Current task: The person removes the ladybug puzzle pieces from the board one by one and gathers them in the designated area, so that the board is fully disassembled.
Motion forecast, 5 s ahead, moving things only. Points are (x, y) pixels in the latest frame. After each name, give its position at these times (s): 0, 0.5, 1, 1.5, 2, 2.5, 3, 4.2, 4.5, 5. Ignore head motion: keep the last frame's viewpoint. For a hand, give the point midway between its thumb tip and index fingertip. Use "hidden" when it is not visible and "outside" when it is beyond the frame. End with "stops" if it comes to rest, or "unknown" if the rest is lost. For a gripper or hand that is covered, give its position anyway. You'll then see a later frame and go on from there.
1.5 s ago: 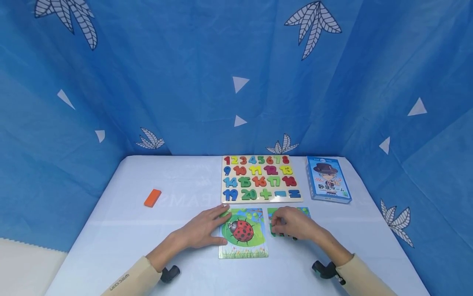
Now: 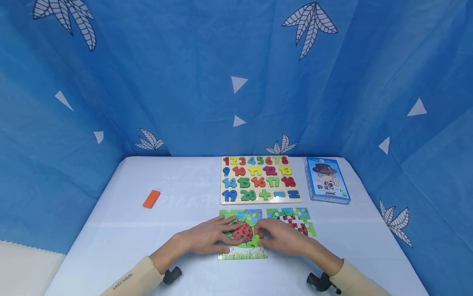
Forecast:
green jigsaw corner piece with grass and pale leaf: (256, 246) (258, 244) (285, 242) (307, 246) (312, 247) stops
right hand: (256, 244) (260, 243) (286, 238) (307, 238) (310, 240) (311, 241) (311, 241) (287, 237) (260, 245) (240, 251)

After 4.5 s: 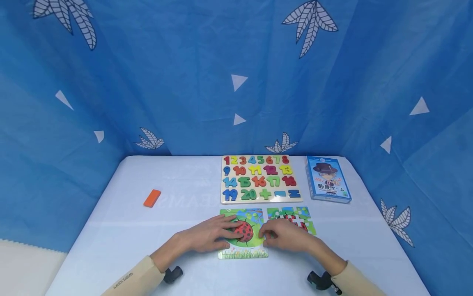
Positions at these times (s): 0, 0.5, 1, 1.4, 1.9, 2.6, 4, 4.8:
jigsaw edge piece with ladybug legs and grass: (243, 245) (243, 245) (243, 245) (241, 245) (243, 244) (277, 237) (294, 246) (296, 249)
left hand: (236, 245) (234, 235) unknown
right hand: (261, 244) (240, 250) (240, 251) (239, 247) (237, 248) (274, 233) (291, 245) (292, 248)

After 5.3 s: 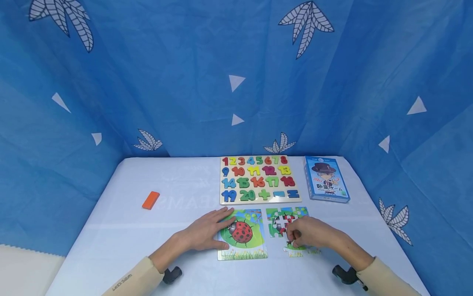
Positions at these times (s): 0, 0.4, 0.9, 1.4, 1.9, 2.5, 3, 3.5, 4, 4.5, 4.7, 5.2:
green jigsaw corner piece with grass and dark leaf: (229, 247) (229, 247) (229, 247) (229, 247) (229, 247) (229, 247) (228, 246) (229, 245) (241, 243) (261, 240) (268, 240) (276, 246)
right hand: (292, 249) (292, 248) (282, 243) (247, 244) (230, 248) (226, 248) (228, 244) (228, 242) (240, 236) (261, 233) (268, 233) (276, 240)

